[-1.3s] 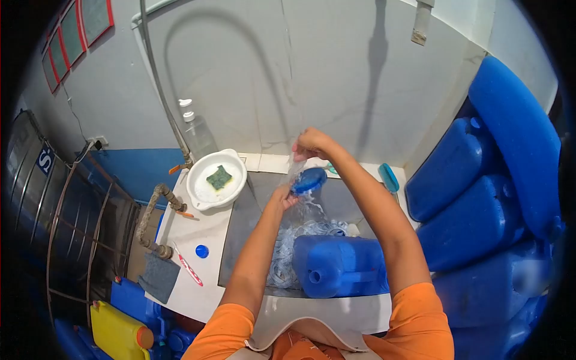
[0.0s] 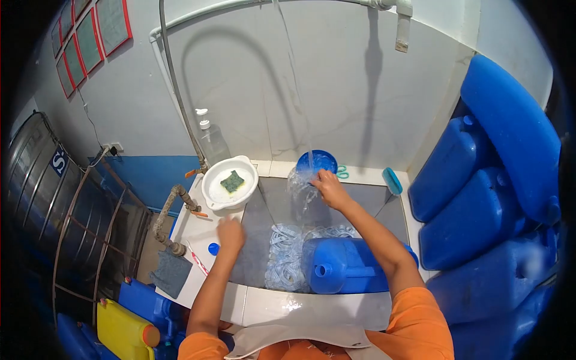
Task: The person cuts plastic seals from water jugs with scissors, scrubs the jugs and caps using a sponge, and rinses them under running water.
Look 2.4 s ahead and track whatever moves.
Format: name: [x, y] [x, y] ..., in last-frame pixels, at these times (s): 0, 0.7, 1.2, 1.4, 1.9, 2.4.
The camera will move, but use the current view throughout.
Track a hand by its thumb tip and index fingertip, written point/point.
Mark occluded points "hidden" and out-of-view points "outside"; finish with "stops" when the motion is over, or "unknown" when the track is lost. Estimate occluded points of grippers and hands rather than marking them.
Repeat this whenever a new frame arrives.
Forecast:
large round blue jug lid: [317, 165] [328, 175] [410, 234] [407, 266] [398, 269] [402, 271]
small blue spout cap: [214, 248] [276, 227] [318, 211] [318, 242] [325, 273] [334, 276]
left hand: [239, 223]/[236, 222] [297, 177]/[299, 178] [317, 207]/[319, 210] [317, 236]/[318, 236] [330, 270]/[317, 265] [331, 272]/[324, 272]
right hand: [322, 189]/[312, 181] [328, 192]/[322, 184] [426, 222]/[419, 220] [417, 251]/[412, 248] [401, 257]/[415, 245] [405, 263]/[415, 249]

